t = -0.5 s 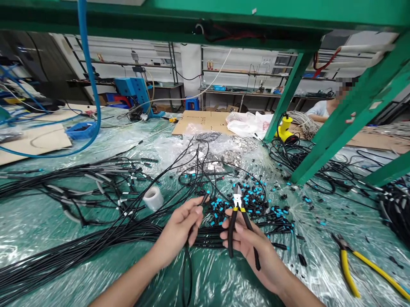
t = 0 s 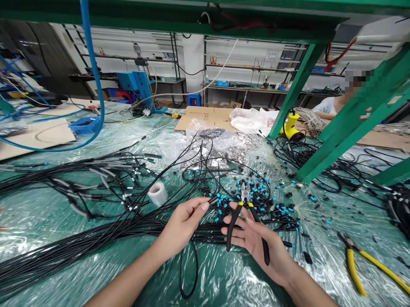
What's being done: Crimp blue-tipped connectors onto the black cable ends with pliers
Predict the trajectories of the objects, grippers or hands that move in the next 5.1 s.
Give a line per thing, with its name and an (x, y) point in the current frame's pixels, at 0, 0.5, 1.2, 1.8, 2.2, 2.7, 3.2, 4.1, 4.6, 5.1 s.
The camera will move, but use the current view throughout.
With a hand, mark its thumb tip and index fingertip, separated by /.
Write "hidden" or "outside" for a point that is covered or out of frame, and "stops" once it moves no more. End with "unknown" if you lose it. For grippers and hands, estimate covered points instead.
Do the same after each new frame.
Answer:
black-handled pliers with yellow collars: (245, 207) (234, 224) (233, 232) (232, 233) (231, 232) (244, 260) (242, 259) (244, 258) (240, 255) (239, 256)
single black cable: (193, 244) (191, 245) (193, 253) (191, 252) (191, 250) (188, 281) (190, 279) (184, 277) (187, 273) (189, 270)
left hand: (209, 204)/(215, 201) (208, 204)/(212, 210) (209, 214)/(217, 210) (208, 215)/(217, 211) (208, 215)/(217, 211) (220, 236)/(220, 252) (219, 234)/(222, 247) (219, 233)/(214, 251) (218, 228)/(216, 247) (216, 229)/(210, 247)
right hand: (248, 216)/(232, 204) (231, 238)/(224, 228) (231, 249)/(226, 223) (230, 248)/(225, 221) (228, 247)/(224, 228) (242, 281)/(242, 287) (240, 280)/(244, 282) (238, 282)/(239, 281) (240, 287)/(236, 273) (236, 279)/(239, 284)

